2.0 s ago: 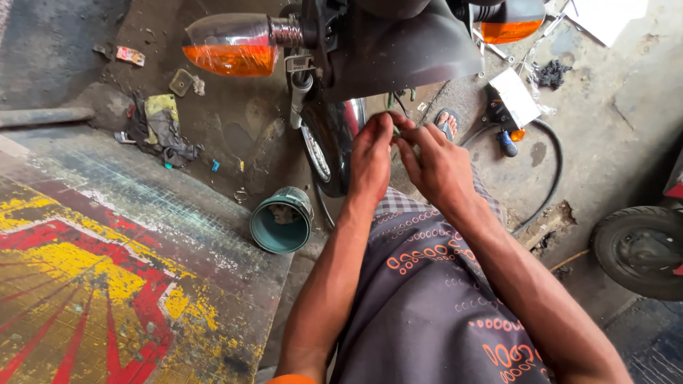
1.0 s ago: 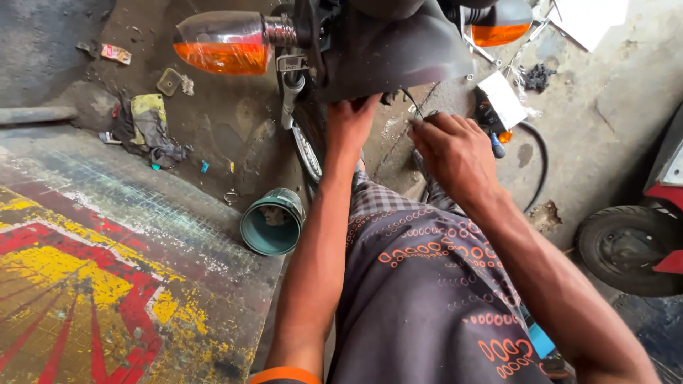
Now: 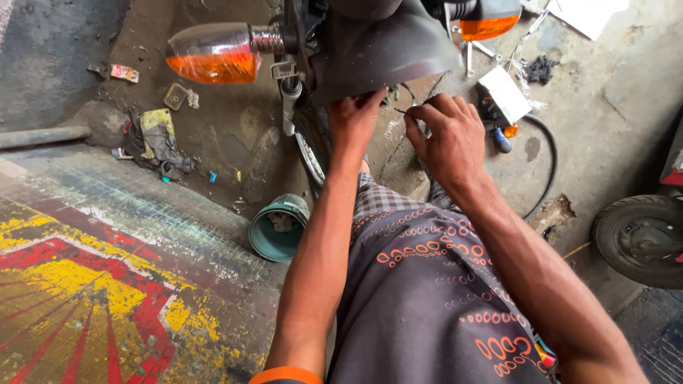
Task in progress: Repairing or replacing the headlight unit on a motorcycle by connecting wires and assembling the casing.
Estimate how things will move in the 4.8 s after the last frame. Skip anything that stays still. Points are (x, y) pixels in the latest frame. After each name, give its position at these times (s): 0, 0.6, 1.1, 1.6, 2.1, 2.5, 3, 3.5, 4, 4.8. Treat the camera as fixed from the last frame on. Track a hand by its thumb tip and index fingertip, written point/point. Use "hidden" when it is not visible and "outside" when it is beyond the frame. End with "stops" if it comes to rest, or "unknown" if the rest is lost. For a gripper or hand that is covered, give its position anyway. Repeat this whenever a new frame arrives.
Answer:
thin wires with green connectors: (401, 97) (400, 96) (402, 96) (404, 93) (403, 93) (398, 95) (388, 106) (387, 105) (391, 110) (396, 109)
left hand: (387, 86)/(375, 78) (389, 89)/(383, 86) (393, 88)/(388, 88) (395, 89)/(390, 90) (394, 87)/(389, 81) (383, 90)/(375, 82) (375, 97)/(375, 96) (371, 119)/(378, 122) (376, 120)/(384, 128) (388, 122)/(394, 125)
right hand: (407, 120)/(412, 115) (410, 116)/(417, 114) (410, 110)/(417, 111) (410, 110)/(414, 104) (409, 105)/(408, 98) (413, 107)/(415, 90) (394, 133)/(396, 119) (400, 143)/(395, 138) (408, 133)/(411, 127) (411, 129)/(415, 128)

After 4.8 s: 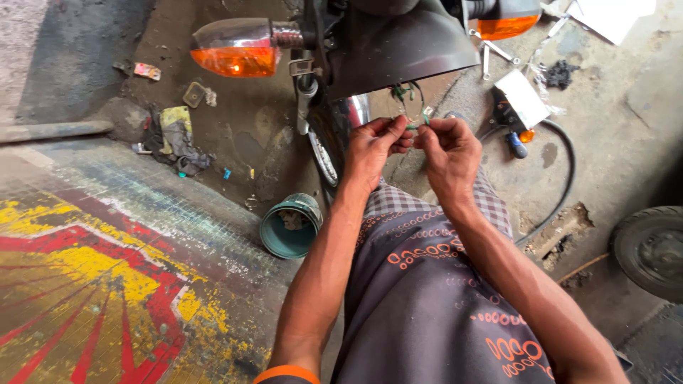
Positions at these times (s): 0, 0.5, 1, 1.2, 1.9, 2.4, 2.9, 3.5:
thin wires with green connectors: (410, 107) (403, 108) (400, 111) (394, 113) (381, 102) hidden hidden hidden
left hand: (401, 120)/(406, 123) (402, 119)/(407, 123) (391, 121)/(398, 128) (387, 119)/(393, 132) (371, 100)/(365, 90) (377, 95)/(367, 76) (371, 117)/(366, 93) (368, 102)/(364, 87)
right hand: (424, 128)/(427, 126) (420, 128)/(423, 127) (413, 137)/(413, 128) (405, 140)/(404, 133) (390, 77)/(390, 68) (387, 83)/(390, 67) (374, 72)/(382, 58) (380, 72)/(386, 58)

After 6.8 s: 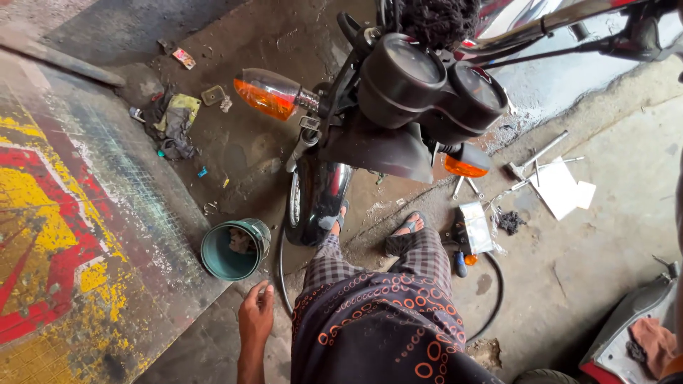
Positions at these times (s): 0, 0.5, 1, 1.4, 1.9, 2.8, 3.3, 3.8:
left hand: (270, 285)/(265, 280) (264, 271)/(260, 264) (290, 231)/(288, 222) (349, 180)/(346, 175) (355, 141)/(353, 132) (358, 157)/(357, 143) (374, 152)/(357, 133) (363, 166)/(356, 156)

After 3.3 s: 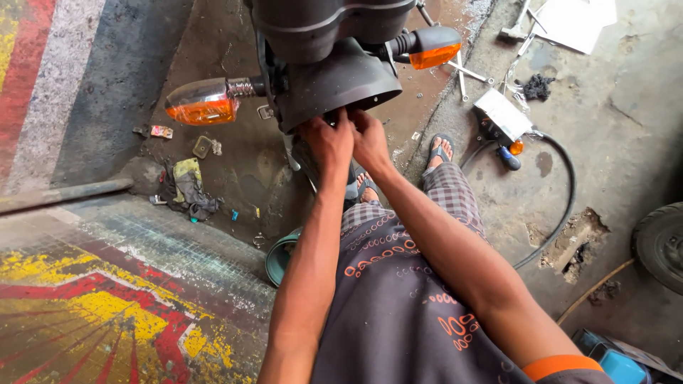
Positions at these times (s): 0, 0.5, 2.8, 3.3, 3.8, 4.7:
round chrome-rimmed headlight unit: hidden hidden (503, 263) (503, 263) (517, 312) (383, 290)
left hand: (341, 107)/(315, 101) (332, 127)/(323, 122) unknown
right hand: (346, 118)/(344, 114) (390, 126)/(384, 126) (457, 302)/(438, 298) (442, 279)/(426, 271) (480, 309)/(491, 317) (443, 355)/(430, 331)

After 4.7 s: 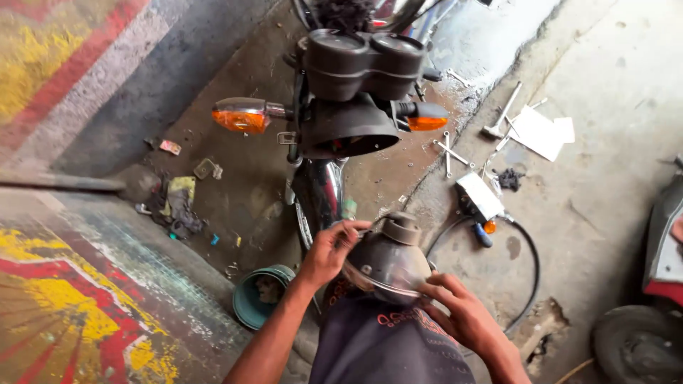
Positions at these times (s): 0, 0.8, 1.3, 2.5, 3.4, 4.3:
round chrome-rimmed headlight unit: (386, 263) (356, 258) (362, 265) (381, 258) (392, 258) (398, 266)
left hand: (363, 241)/(372, 226) (290, 216)/(305, 210) (316, 213)/(335, 208) (335, 163)/(332, 154) (352, 161)/(348, 153) (359, 171)/(355, 162)
right hand: (428, 309)/(422, 288) (378, 300)/(367, 284) (339, 312)/(333, 290) (364, 172)/(347, 164) (370, 176)/(369, 168) (378, 180)/(376, 181)

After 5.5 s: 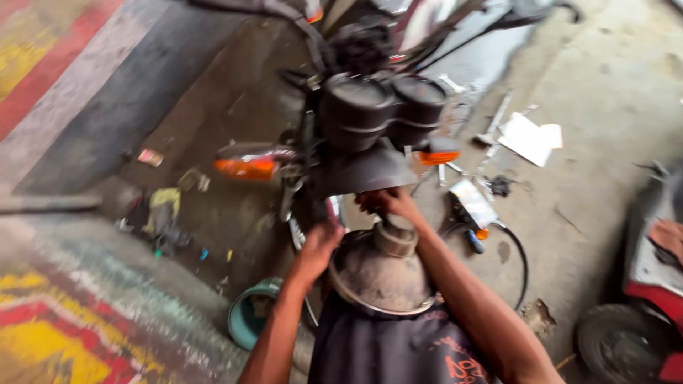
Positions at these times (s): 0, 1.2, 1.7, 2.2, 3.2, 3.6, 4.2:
round chrome-rimmed headlight unit: (382, 269) (352, 221) (363, 239) (361, 239) (353, 214) (350, 212) (349, 205)
left hand: (338, 229)/(339, 233) (308, 222)/(308, 210) (337, 256)/(312, 228) (337, 255)/(310, 226) (307, 218)/(306, 202) (318, 226)/(296, 198) (314, 218)/(302, 196)
right hand: (375, 188)/(364, 194) (375, 242)/(393, 211) (386, 263)/(401, 222) (382, 266)/(397, 228) (372, 226)/(398, 188) (373, 222)/(396, 186) (374, 216)/(396, 191)

